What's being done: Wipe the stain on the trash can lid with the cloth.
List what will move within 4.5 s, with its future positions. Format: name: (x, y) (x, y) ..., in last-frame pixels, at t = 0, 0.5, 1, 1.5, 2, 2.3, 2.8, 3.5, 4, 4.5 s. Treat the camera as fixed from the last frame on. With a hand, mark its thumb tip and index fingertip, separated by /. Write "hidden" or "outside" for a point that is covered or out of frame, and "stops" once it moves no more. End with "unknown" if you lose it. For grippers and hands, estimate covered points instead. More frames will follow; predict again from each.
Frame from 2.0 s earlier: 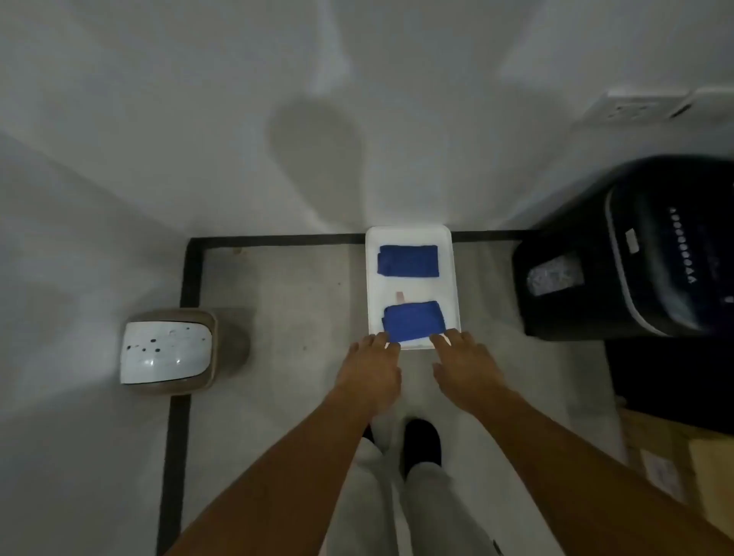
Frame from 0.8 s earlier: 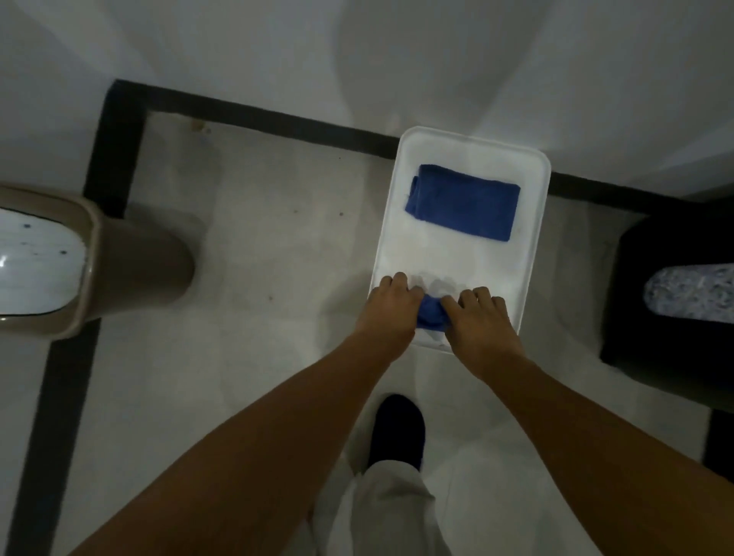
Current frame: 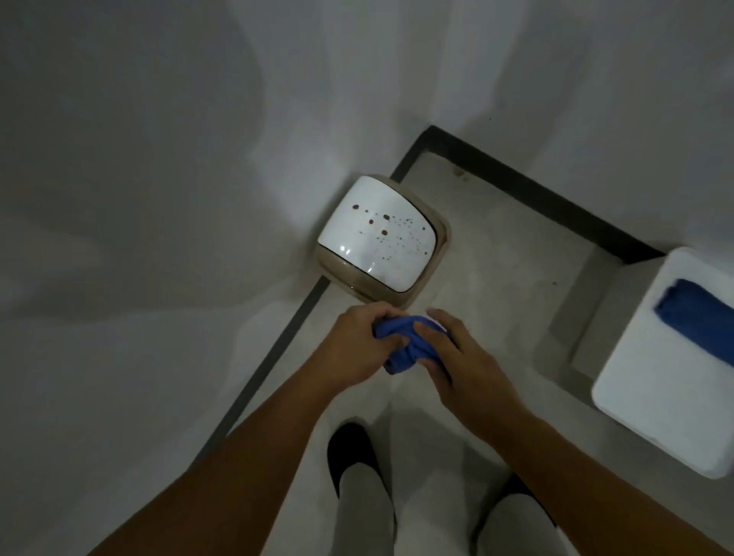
blue cloth with tag: (407, 342) (461, 308) (466, 276) (441, 248) (444, 238) (439, 232) (424, 248) (412, 241) (409, 275) (414, 250)
left hand: (404, 337)/(410, 321) (357, 289)/(311, 234) (361, 301)/(330, 230) (353, 288)/(332, 230) stops
right hand: (424, 359)/(420, 323) (471, 296)/(484, 266) (475, 265)/(494, 242) (440, 248)/(457, 228) (443, 248)/(454, 230) (437, 242)/(448, 223) (423, 270)/(431, 246) (408, 266)/(417, 239) (410, 307)/(410, 277) (410, 282)/(413, 243)

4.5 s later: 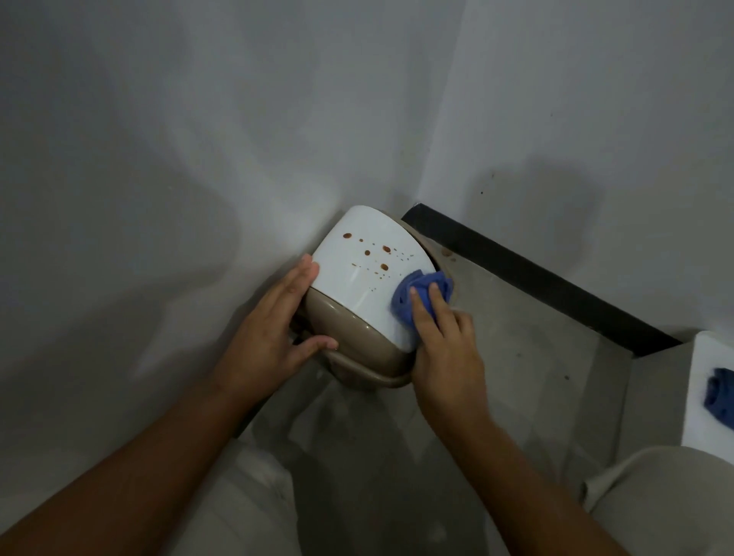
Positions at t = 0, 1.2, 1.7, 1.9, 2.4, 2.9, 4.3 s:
blue cloth with tag: (420, 297) (414, 259) (381, 247) (397, 264) (375, 228) (346, 230) (366, 257)
right hand: (410, 346)/(417, 287) (409, 316)/(408, 248) (386, 304)/(372, 242) (404, 329)/(387, 262) (387, 278)/(358, 224) (362, 268)/(319, 226) (393, 316)/(345, 260)

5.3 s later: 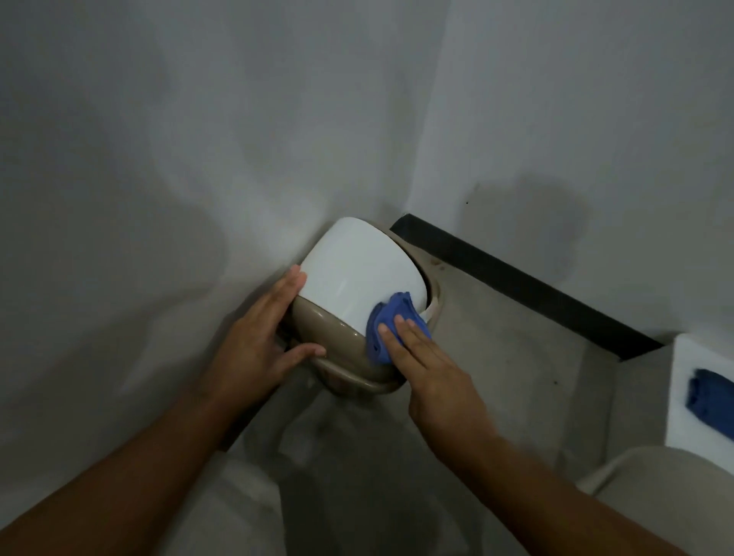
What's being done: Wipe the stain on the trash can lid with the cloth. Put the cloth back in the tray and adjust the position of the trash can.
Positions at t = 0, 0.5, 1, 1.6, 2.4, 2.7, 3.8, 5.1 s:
blue cloth with tag: (396, 327) (467, 275) (442, 314) (421, 341) (467, 345) (428, 322) (443, 336) outside
left hand: (325, 350)/(303, 271) (324, 351)/(302, 273) (326, 352)/(303, 273) (327, 349)/(302, 272) (325, 349)/(303, 273) (324, 350)/(301, 273) (411, 311)/(375, 279) (731, 496)/(693, 472)
right hand: (413, 384)/(388, 322) (479, 311)/(474, 260) (433, 353)/(429, 302) (416, 367)/(397, 347) (479, 336)/(476, 303) (419, 343)/(435, 310) (422, 380)/(425, 334) outside

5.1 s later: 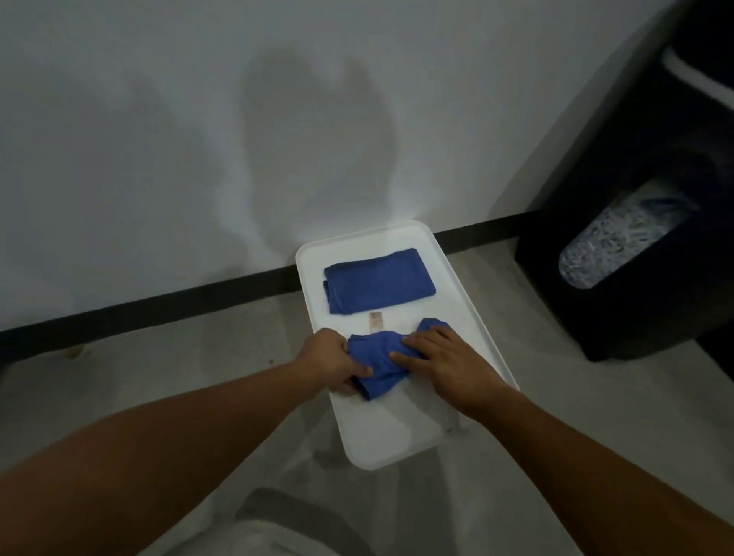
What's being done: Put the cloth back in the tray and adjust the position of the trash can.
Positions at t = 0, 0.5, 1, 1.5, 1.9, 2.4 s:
left hand: (375, 371)/(353, 370) (237, 392)/(206, 335) outside outside outside unknown
right hand: (425, 379)/(396, 352) (249, 376)/(229, 333) outside outside outside outside

